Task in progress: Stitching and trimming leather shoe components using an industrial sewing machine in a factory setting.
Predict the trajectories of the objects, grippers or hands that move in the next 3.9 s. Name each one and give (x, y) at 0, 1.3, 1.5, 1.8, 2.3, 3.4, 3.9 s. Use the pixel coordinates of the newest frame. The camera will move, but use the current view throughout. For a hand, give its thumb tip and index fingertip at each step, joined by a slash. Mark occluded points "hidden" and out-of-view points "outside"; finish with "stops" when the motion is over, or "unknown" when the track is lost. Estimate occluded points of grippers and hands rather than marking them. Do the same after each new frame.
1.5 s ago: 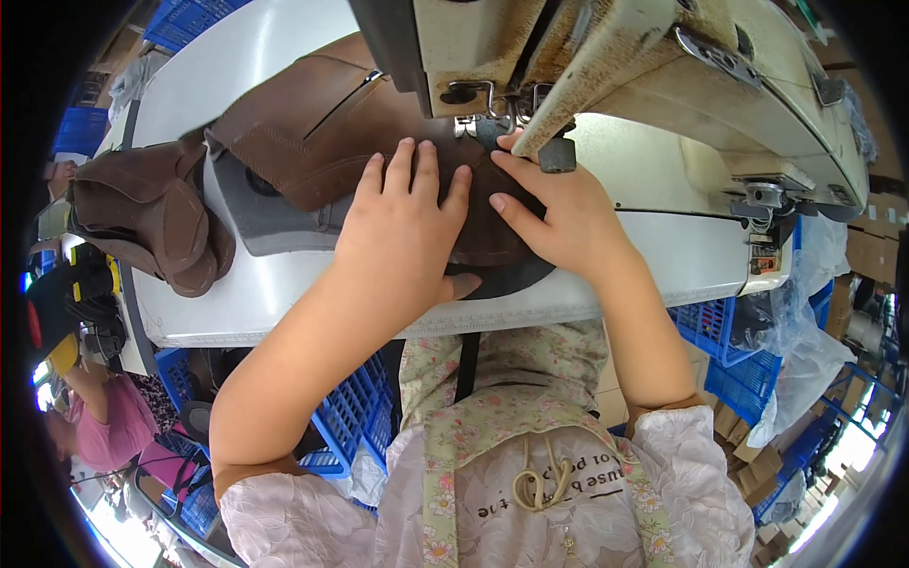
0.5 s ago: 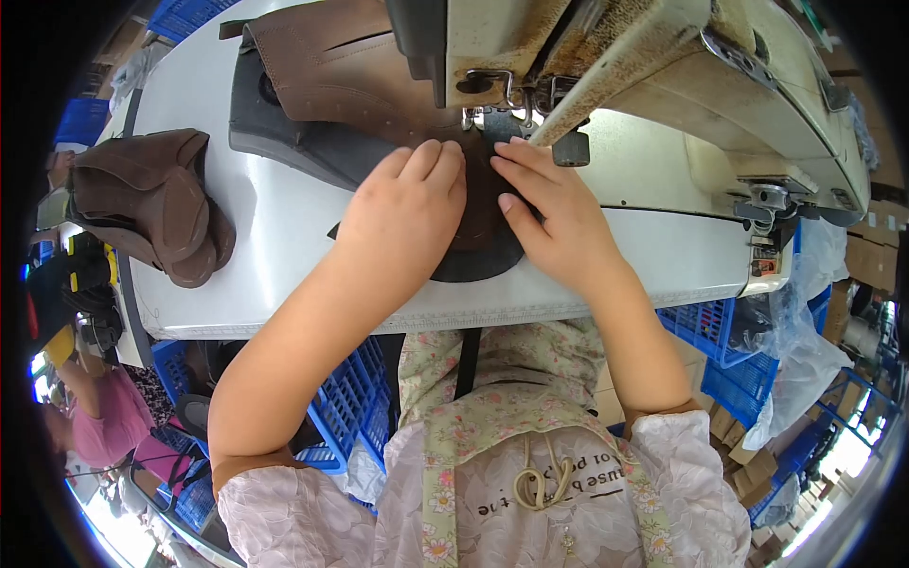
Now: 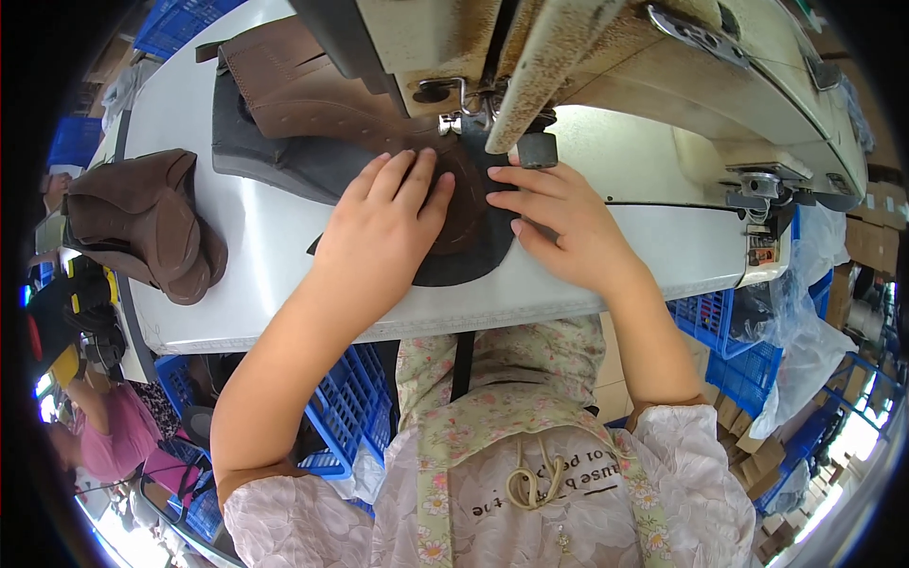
brown leather boot upper: (355, 121) (354, 106) (351, 102) (352, 98) (354, 110) stops
curved black strip: (486, 253) (471, 247) (460, 241) (448, 229) (441, 226) (437, 229) (429, 225)
left hand: (409, 228)/(444, 173) (409, 221)/(450, 183) (401, 207)/(445, 173) (397, 193)/(443, 160) (393, 205)/(433, 181) (389, 218)/(431, 189) (392, 208)/(432, 183)
right hand: (527, 224)/(500, 202) (510, 232)/(487, 215) (502, 229)/(479, 210) (488, 222)/(472, 200) (483, 229)/(468, 202) (483, 232)/(469, 211) (477, 231)/(461, 209)

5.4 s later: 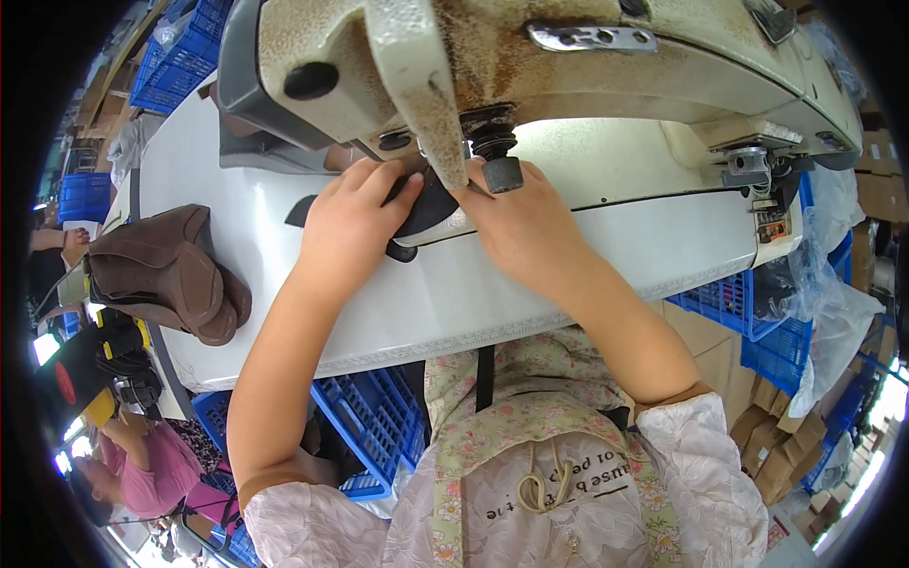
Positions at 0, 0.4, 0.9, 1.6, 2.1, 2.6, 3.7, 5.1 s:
brown leather boot upper: (320, 156) (306, 165) (290, 174) (262, 189) (260, 190) (270, 213) (294, 207) (292, 195)
curved black strip: (429, 210) (426, 207) (432, 199) (385, 223) (400, 230) (428, 234) (426, 242) (427, 228)
left hand: (398, 205)/(416, 182) (371, 214)/(406, 186) (399, 201)/(416, 180) (311, 221)/(322, 172) (300, 234)/(305, 228) (359, 241)/(363, 202) (349, 236)/(397, 195) (355, 235)/(403, 187)
right hand: (475, 211)/(467, 199) (473, 208)/(474, 196) (480, 192)/(480, 182) (466, 222)/(454, 202) (475, 215)/(464, 204) (476, 205)/(461, 189) (484, 215)/(451, 187) (474, 230)/(457, 202)

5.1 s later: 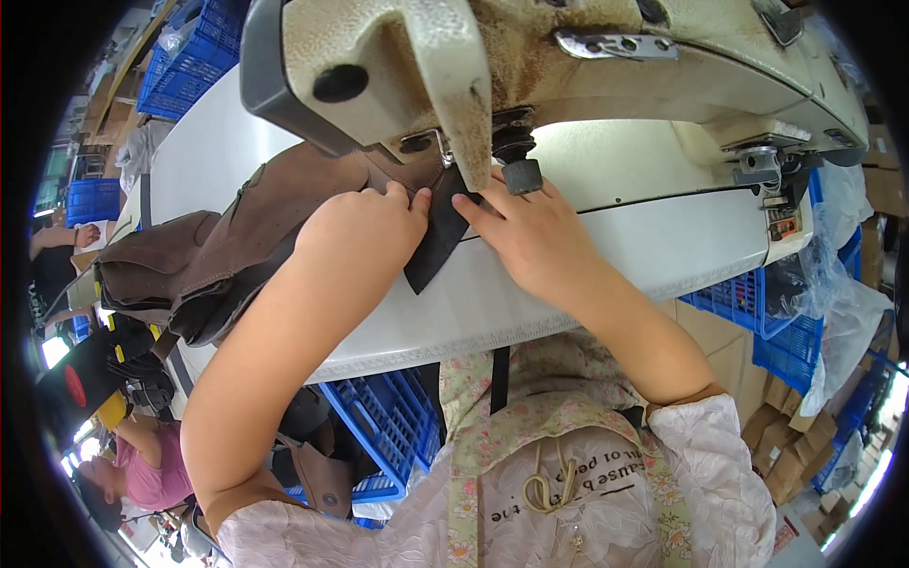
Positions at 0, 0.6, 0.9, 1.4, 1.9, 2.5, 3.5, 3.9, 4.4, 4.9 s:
brown leather boot upper: (305, 199) (294, 210) (290, 216) (272, 172) (292, 231) (336, 275) (337, 277) (339, 278) (333, 272) (331, 276)
curved black strip: (442, 230) (446, 213) (436, 226) (439, 223) (438, 221) (465, 223) (470, 221) (467, 226) (461, 235) (457, 232)
left hand: (369, 237)/(416, 189) (395, 238)/(404, 196) (330, 316)/(342, 267) (308, 205)/(329, 153) (358, 289)/(374, 225) (412, 289)/(414, 261) (425, 289)/(423, 271) (426, 320)/(419, 251) (424, 333)/(412, 265) (420, 298)/(410, 266)
right hand: (488, 231)/(471, 204) (497, 207)/(465, 183) (487, 211)/(474, 192) (488, 211)/(477, 196) (487, 202)/(456, 177) (496, 209)/(479, 190) (500, 211)/(482, 191) (499, 215)/(481, 192) (482, 263)/(472, 213) (474, 266)/(466, 213)

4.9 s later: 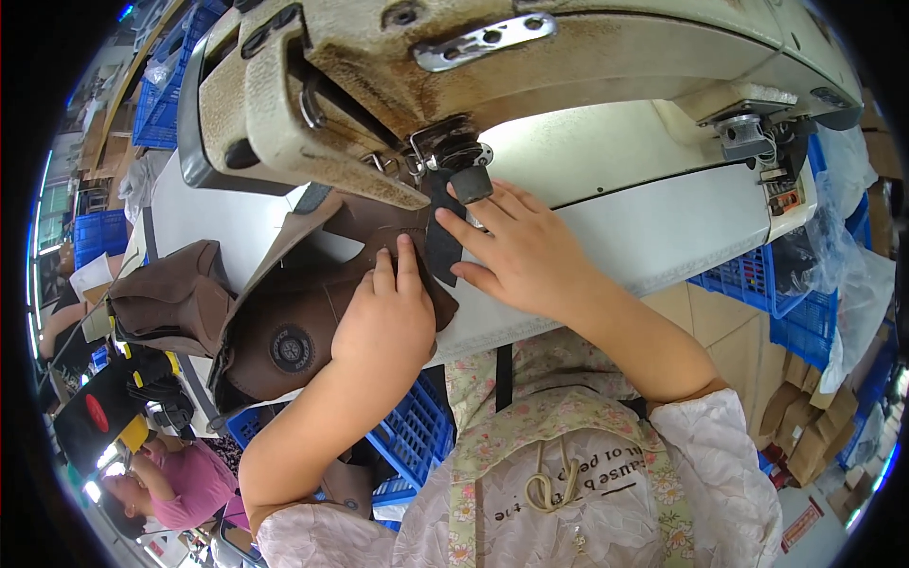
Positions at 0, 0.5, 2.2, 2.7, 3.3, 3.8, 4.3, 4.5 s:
brown leather boot upper: (327, 291) (331, 288) (344, 292) (348, 287) (345, 287) (354, 280) (358, 286) (356, 289)
curved black strip: (443, 239) (445, 239) (452, 233) (456, 231) (454, 228) (458, 212) (471, 243) (444, 202)
left hand: (414, 305)/(403, 275) (420, 336)/(408, 276) (436, 320)/(424, 274) (438, 285)/(425, 248) (435, 294)/(421, 240) (451, 273)/(435, 235) (454, 270)/(443, 247) (450, 288)/(443, 258)
right hand: (463, 270)/(451, 219) (463, 270)/(452, 218) (476, 261)/(460, 212) (481, 239)/(461, 206) (482, 242)/(459, 213) (491, 231)/(460, 204) stops

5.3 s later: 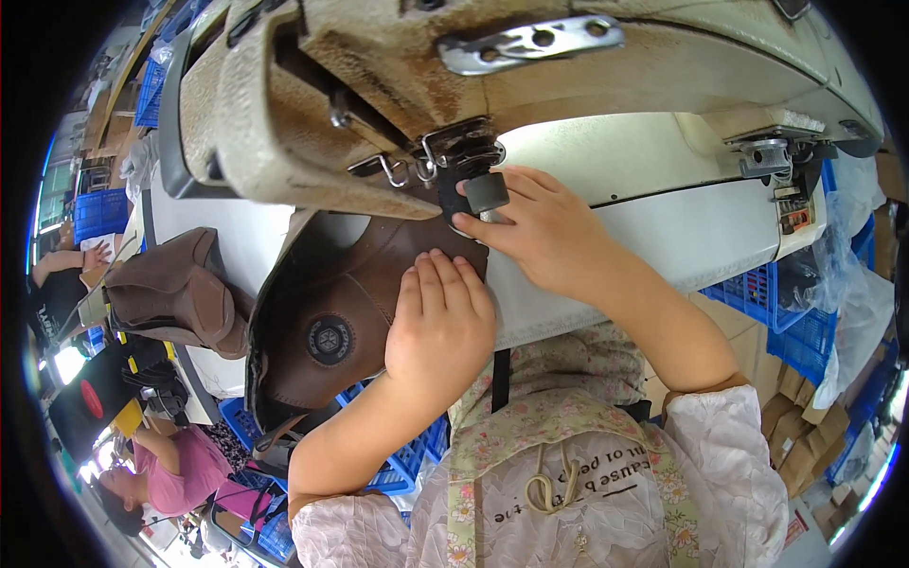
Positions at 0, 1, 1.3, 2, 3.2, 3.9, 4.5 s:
brown leather boot upper: (362, 291) (377, 266) (371, 260) (357, 239) (335, 234) (326, 220) (309, 203)
left hand: (462, 292)/(453, 263) (482, 242)/(477, 224) (478, 236)/(472, 216) (464, 233)/(457, 202) (465, 236)/(454, 205) (458, 222)/(454, 207) (432, 216)/(427, 202)
right hand: (498, 238)/(466, 223) (524, 195)/(499, 184) (517, 187)/(484, 178) (515, 179)/(506, 177) (515, 171)/(488, 169) (516, 171)/(494, 166) (498, 179)/(523, 180)

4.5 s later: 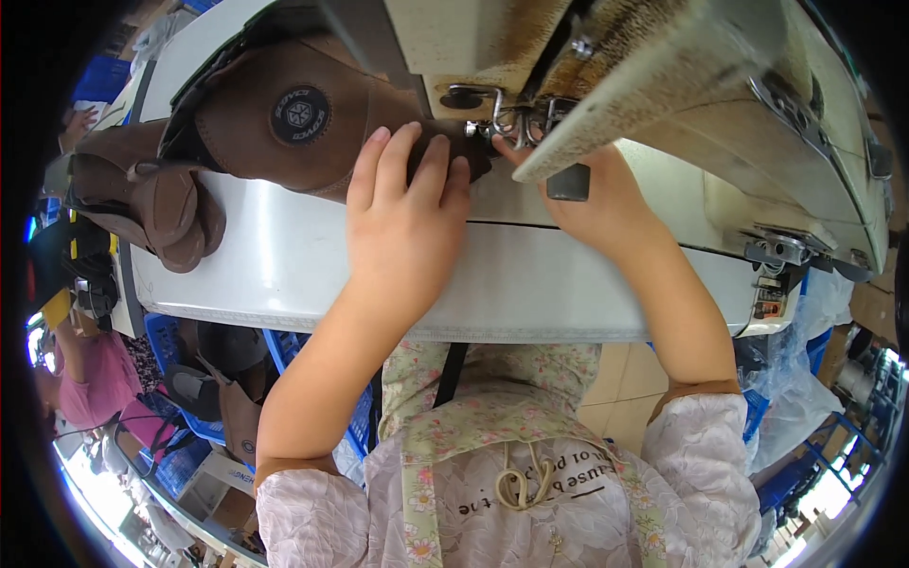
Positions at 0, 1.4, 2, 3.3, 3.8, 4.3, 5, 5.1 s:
brown leather boot upper: (327, 121) (344, 83) (365, 68) (376, 50) (380, 46) (384, 36) stops
left hand: (452, 183)/(453, 167) (434, 195)/(454, 165) (430, 191)/(459, 156) (438, 179)/(460, 144) (431, 172)/(463, 139) (441, 157)/(460, 136) stops
right hand: (527, 172)/(551, 183) (538, 184)/(529, 174) (551, 178)/(514, 151) (543, 173)/(526, 155) (558, 174)/(514, 137) (557, 170)/(513, 136) (539, 169)/(535, 162) (540, 171)/(543, 169)

